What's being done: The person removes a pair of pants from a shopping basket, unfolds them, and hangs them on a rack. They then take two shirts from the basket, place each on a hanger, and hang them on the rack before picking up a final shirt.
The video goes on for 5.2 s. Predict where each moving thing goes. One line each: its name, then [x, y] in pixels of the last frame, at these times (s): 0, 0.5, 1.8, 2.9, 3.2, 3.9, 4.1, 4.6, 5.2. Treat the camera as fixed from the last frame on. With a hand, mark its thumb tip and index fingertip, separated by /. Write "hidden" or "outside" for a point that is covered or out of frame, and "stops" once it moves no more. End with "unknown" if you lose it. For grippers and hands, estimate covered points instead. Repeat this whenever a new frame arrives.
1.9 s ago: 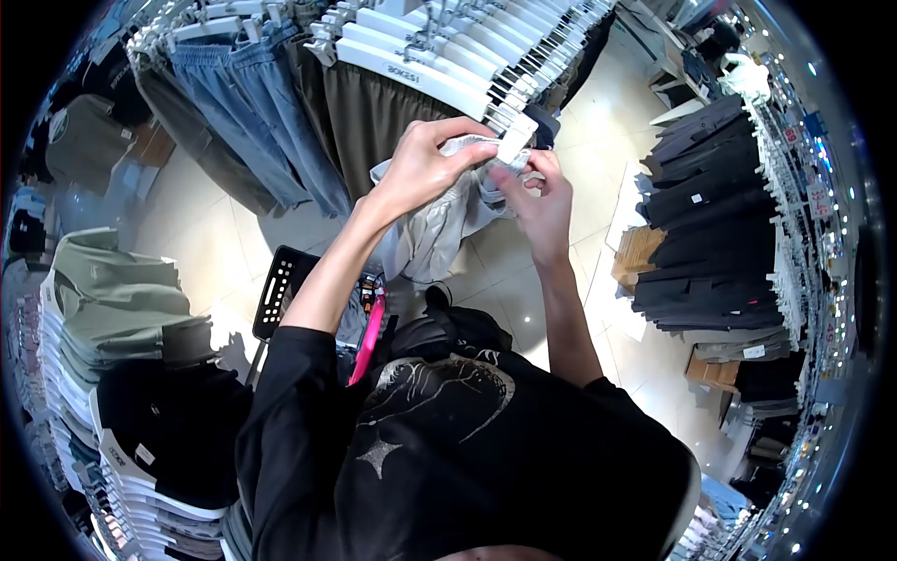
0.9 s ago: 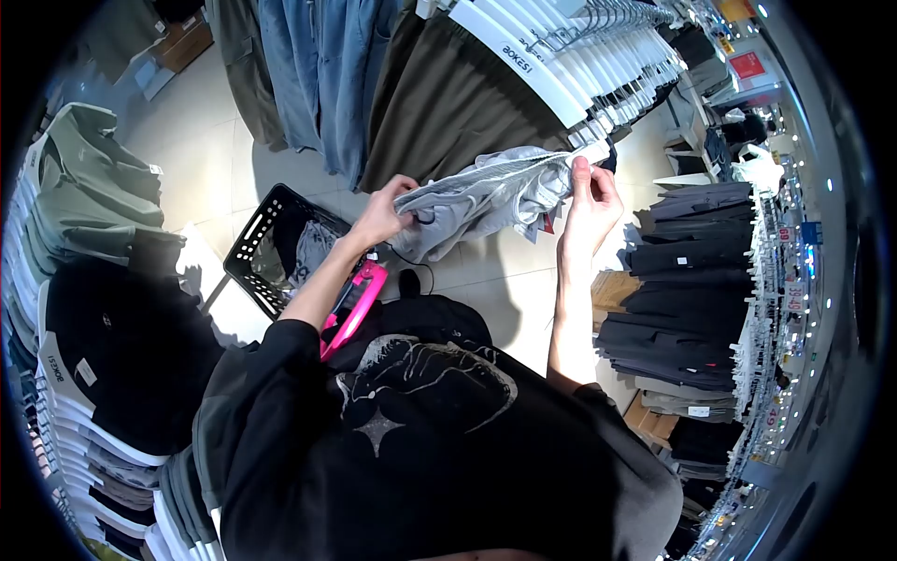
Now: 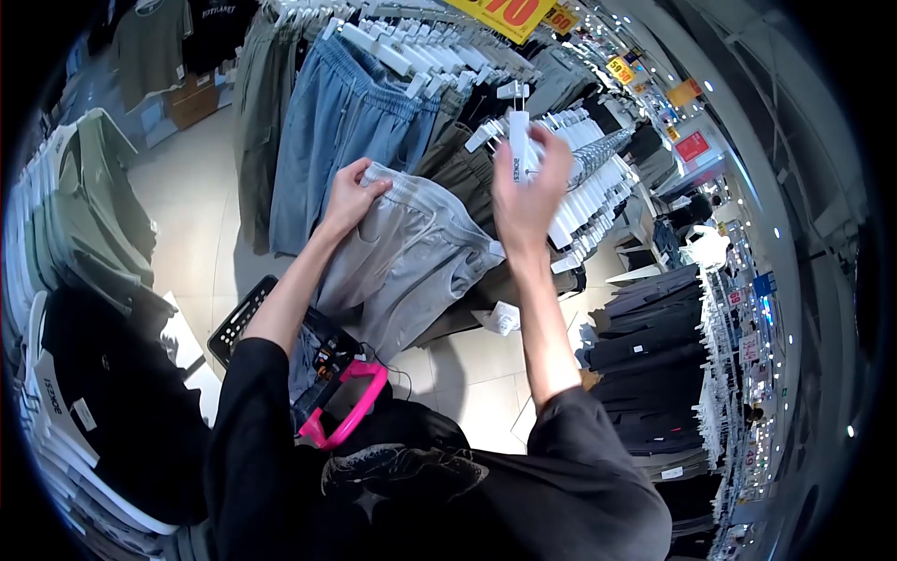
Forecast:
light grey drawstring shorts: [406, 259] [393, 254] [433, 264] [448, 258] [458, 256] [489, 317] [483, 322] [478, 314] [470, 307]
white clip hanger: [520, 154] [509, 160] [505, 186] [516, 203] [516, 203] [516, 203] [516, 203] [521, 207] [523, 212]
left hand: [389, 182]/[384, 179] [368, 177]/[366, 171] [439, 170]/[433, 149] [314, 326]/[315, 319] [350, 326]/[351, 319] [578, 280]/[588, 269] [563, 300]/[566, 273] [555, 280]/[553, 275] [560, 273]/[557, 267]
right hand: [502, 148]/[534, 132] [466, 88]/[484, 95] [458, 129]/[453, 133] [529, 302]/[551, 296] [536, 291]/[531, 289] [559, 295]/[558, 301] [563, 293]/[559, 294] [589, 274]/[586, 275] [591, 263]/[583, 271]

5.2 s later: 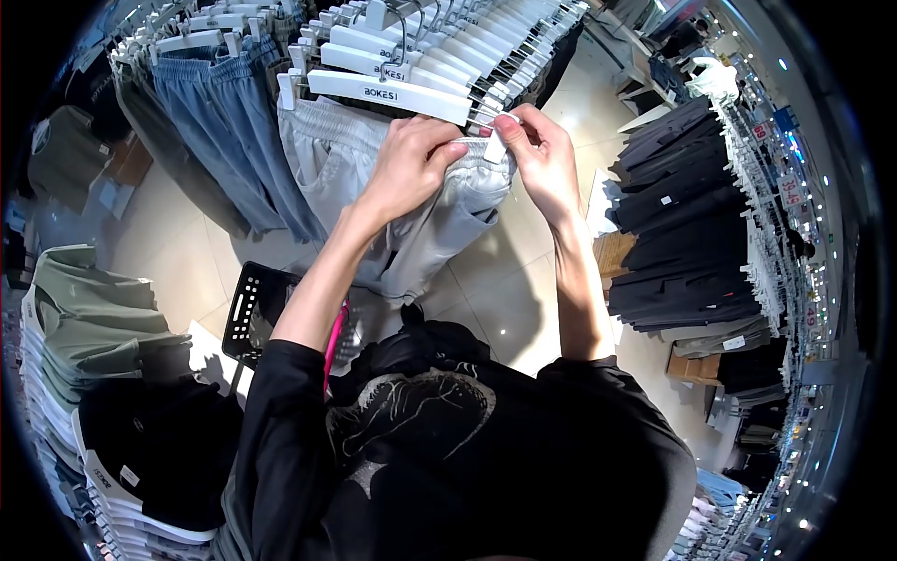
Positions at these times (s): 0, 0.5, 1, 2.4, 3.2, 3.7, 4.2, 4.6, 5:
light grey drawstring shorts: [399, 224] [351, 206] stops
black shopping basket with pink handle: [273, 317] [273, 317] [260, 357] [322, 358] [284, 357] [249, 363] [227, 356] [214, 336] [226, 312]
left hand: [461, 148]/[459, 141] [420, 169]/[419, 141] [299, 385]/[303, 391] [385, 418]/[395, 418] [357, 403]/[363, 402] [268, 384]/[274, 385] [241, 367]/[249, 370] [244, 367]/[251, 371] [236, 374]/[234, 368]
right hand: [497, 119]/[497, 132] [502, 131]/[508, 121] [291, 319]/[292, 316] [409, 379]/[413, 376] [374, 363]/[376, 362] [283, 327]/[291, 329] [262, 311]/[268, 315] [265, 331]/[273, 329] [283, 305]/[285, 304]

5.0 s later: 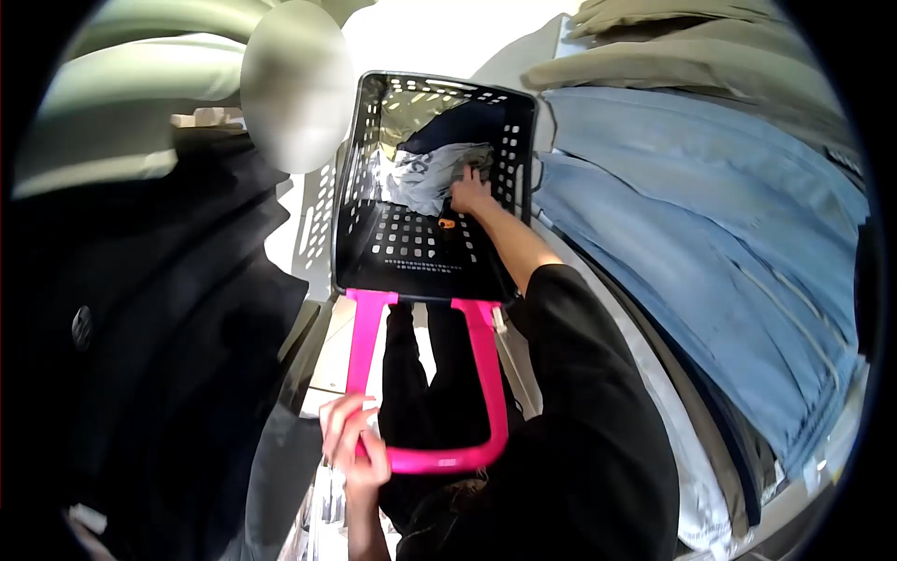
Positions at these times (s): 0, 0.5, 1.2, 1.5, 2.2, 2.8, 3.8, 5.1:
black shopping basket with pink handle: [436, 188] [437, 183] [378, 528] [361, 553] hidden hidden hidden hidden
grey printed T-shirt: [432, 177] [432, 177] [435, 293] [470, 477] outside outside outside [277, 527]
left hand: [374, 429]/[376, 411] [376, 422]/[381, 409] [382, 415]/[382, 407] [381, 427]/[383, 408] outside unknown
right hand: [456, 199]/[456, 191] [445, 204]/[448, 200] [533, 364]/[532, 368] unknown

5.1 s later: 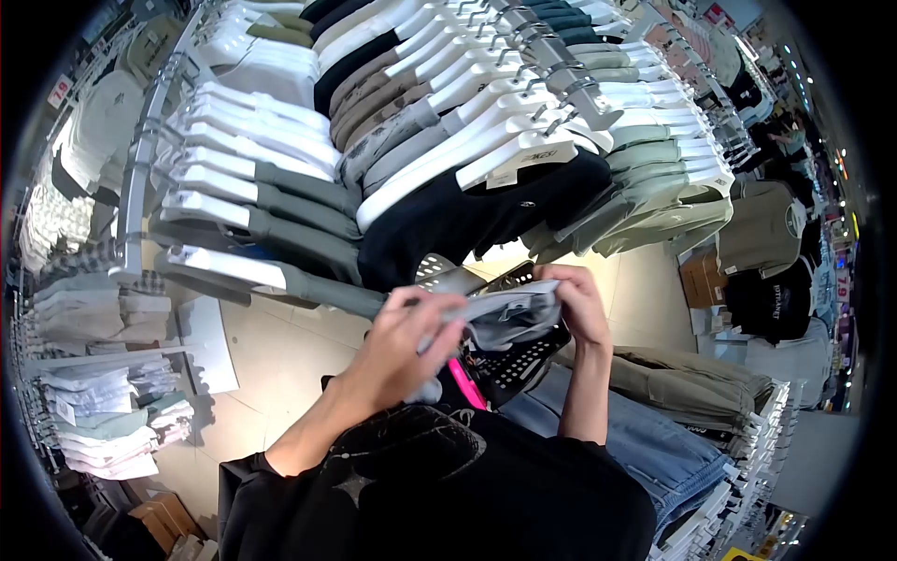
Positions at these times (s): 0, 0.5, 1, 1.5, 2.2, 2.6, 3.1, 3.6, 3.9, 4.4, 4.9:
grey printed T-shirt: [507, 316] [484, 321] [389, 319] [420, 325] [513, 320] [519, 314] [448, 298] [432, 287] [432, 276] [459, 311] [512, 327]
white shirt hanger: [469, 140] [469, 140] [459, 139] [509, 84] [707, 353] [712, 437] [677, 382] [564, 263] [562, 273] [545, 293] [598, 313]
left hand: [461, 333]/[469, 305] [422, 324]/[429, 297] [422, 360]/[438, 350] [439, 362]/[447, 348] [521, 288]/[520, 296] [550, 252]/[549, 264] [469, 203]/[482, 204] [390, 144]/[412, 144] [348, 128]/[362, 136] [380, 182]/[365, 201] [468, 320]/[472, 274]
right hand: [549, 292]/[541, 298] [608, 331]/[590, 330] [576, 143]/[572, 127] [603, 127]/[604, 115] [697, 363]/[697, 340] [726, 464]/[782, 378] [674, 390]/[682, 331] [564, 304]/[551, 250] [559, 307]/[556, 257] [541, 319]/[537, 283] [586, 338]/[591, 299]

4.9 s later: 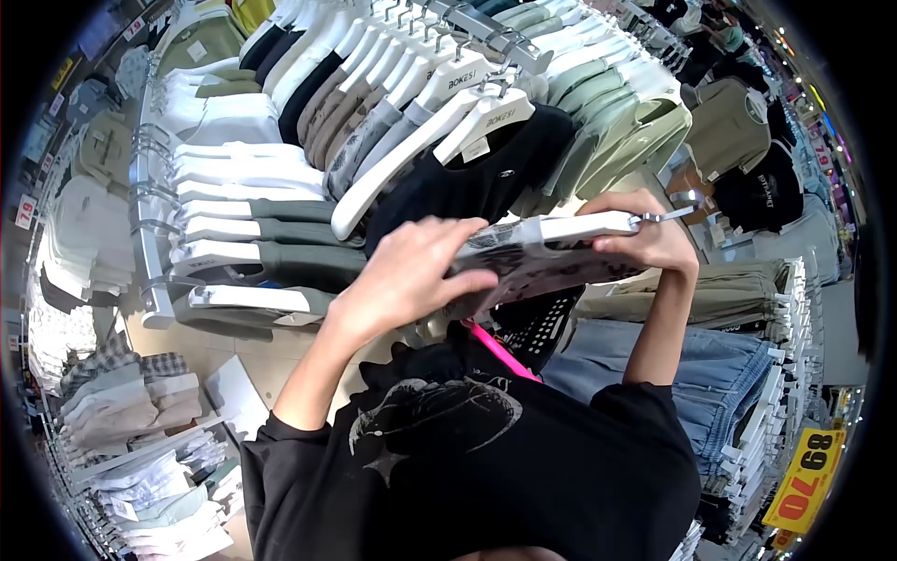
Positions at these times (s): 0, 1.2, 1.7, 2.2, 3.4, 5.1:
grey printed T-shirt: [526, 264] [507, 267] [497, 262] [495, 262] [620, 179] hidden
white shirt hanger: [596, 226] [579, 233] [566, 231] [559, 232] [697, 122] hidden
left hand: [486, 268]/[476, 229] [433, 256]/[461, 181] [388, 274]/[430, 188] [337, 283]/[379, 173] [412, 186]/[406, 139] unknown
right hand: [594, 253]/[586, 219] [588, 247]/[591, 236] [578, 243]/[582, 232] [573, 246]/[575, 237] [717, 154]/[717, 133] unknown

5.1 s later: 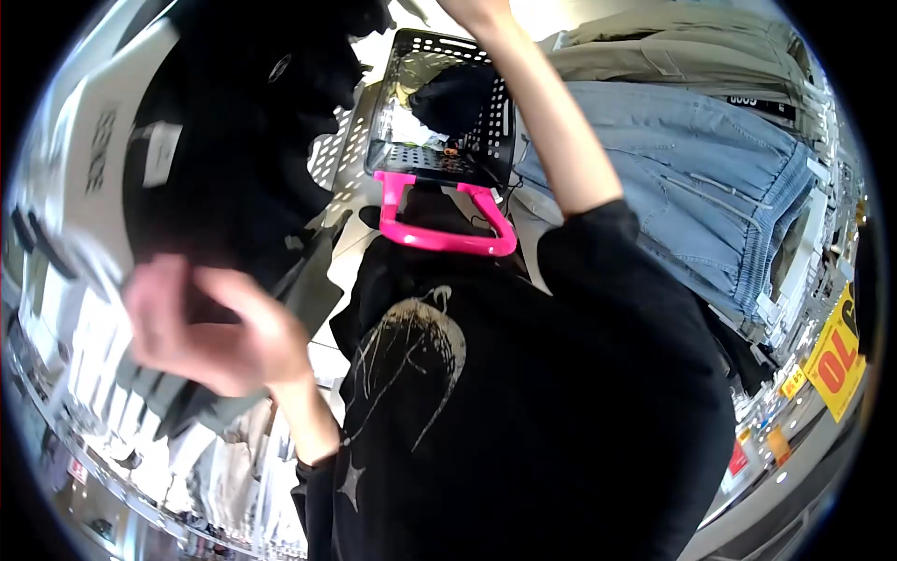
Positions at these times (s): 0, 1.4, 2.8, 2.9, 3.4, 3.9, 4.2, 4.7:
black shopping basket with pink handle: [444, 109] [467, 87] [409, 484] stops
dark navy T-shirt: [451, 98] [466, 74] [289, 345] [312, 346] [312, 429] [266, 384] [249, 346] [395, 289]

